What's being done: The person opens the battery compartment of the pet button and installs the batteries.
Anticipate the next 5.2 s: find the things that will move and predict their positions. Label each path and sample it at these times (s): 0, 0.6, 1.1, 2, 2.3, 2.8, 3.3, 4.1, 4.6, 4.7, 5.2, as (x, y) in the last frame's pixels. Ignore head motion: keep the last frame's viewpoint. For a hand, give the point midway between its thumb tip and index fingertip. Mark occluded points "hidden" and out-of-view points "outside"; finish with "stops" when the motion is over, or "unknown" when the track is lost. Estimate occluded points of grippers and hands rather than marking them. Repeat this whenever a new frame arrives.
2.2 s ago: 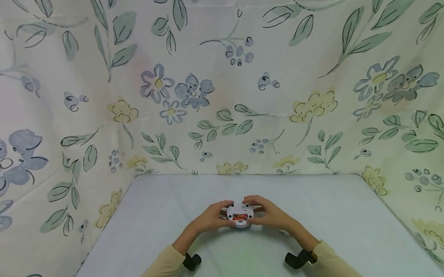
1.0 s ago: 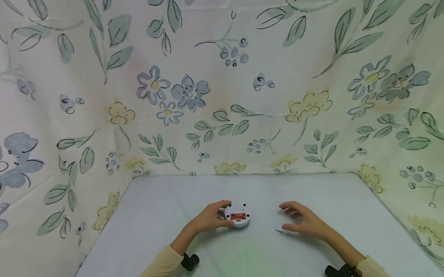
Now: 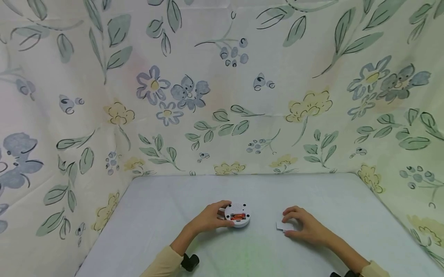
white battery cover: (284, 225) (281, 217) (271, 213) (254, 209) (252, 211) (245, 213) (242, 215) stops
right hand: (284, 230) (281, 221) (270, 215) (254, 212) (250, 214) (244, 217) (239, 219) stops

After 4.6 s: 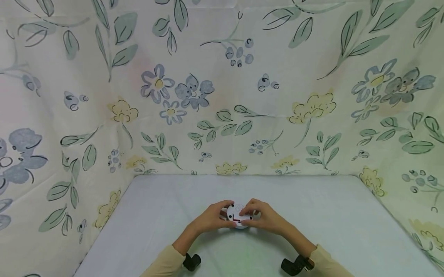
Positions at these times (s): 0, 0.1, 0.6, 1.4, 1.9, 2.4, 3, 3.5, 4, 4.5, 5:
right hand: (241, 222) (241, 222) (239, 221) (240, 219) (239, 213) (239, 212) (240, 212) (241, 214) (239, 214) stops

